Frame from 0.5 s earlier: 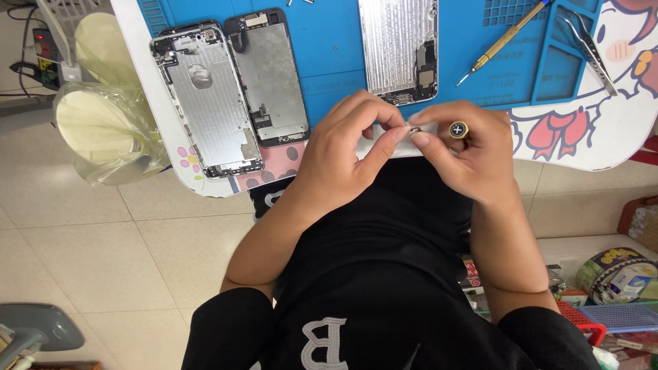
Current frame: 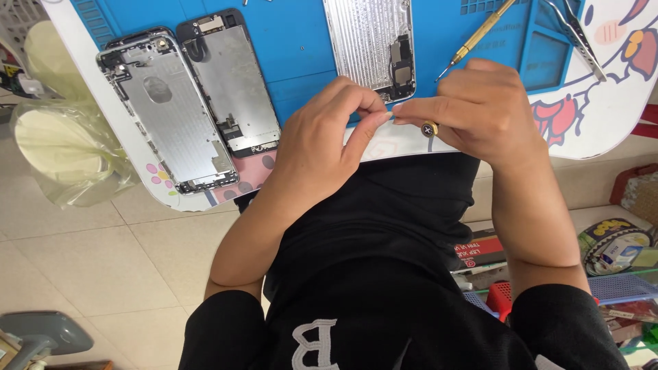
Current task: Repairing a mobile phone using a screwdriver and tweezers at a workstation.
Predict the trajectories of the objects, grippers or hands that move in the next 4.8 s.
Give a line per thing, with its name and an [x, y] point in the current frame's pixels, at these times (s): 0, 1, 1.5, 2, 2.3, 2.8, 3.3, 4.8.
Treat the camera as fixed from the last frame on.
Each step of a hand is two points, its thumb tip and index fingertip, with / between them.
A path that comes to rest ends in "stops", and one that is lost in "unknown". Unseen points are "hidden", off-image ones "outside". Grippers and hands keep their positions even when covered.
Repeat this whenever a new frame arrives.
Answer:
gold screwdriver with black cross-marked cap: [430, 128] [406, 96] [417, 106] [404, 120] [403, 119] [404, 120] [404, 117] [407, 67]
small metal phone component: [392, 115] [379, 92] stops
left hand: [386, 116]/[374, 113] [375, 100]/[369, 92] [371, 108]/[370, 92] [371, 116]/[374, 92] [368, 116]/[366, 88] [367, 114]/[369, 91] [362, 116]/[374, 86] [383, 167]/[384, 162]
right hand: [401, 120]/[403, 107] [398, 103]/[399, 98] [406, 105]/[398, 90] [391, 116]/[386, 91] [389, 117]/[390, 91] [388, 121]/[396, 100] [389, 118]/[393, 97] [386, 78]/[384, 40]

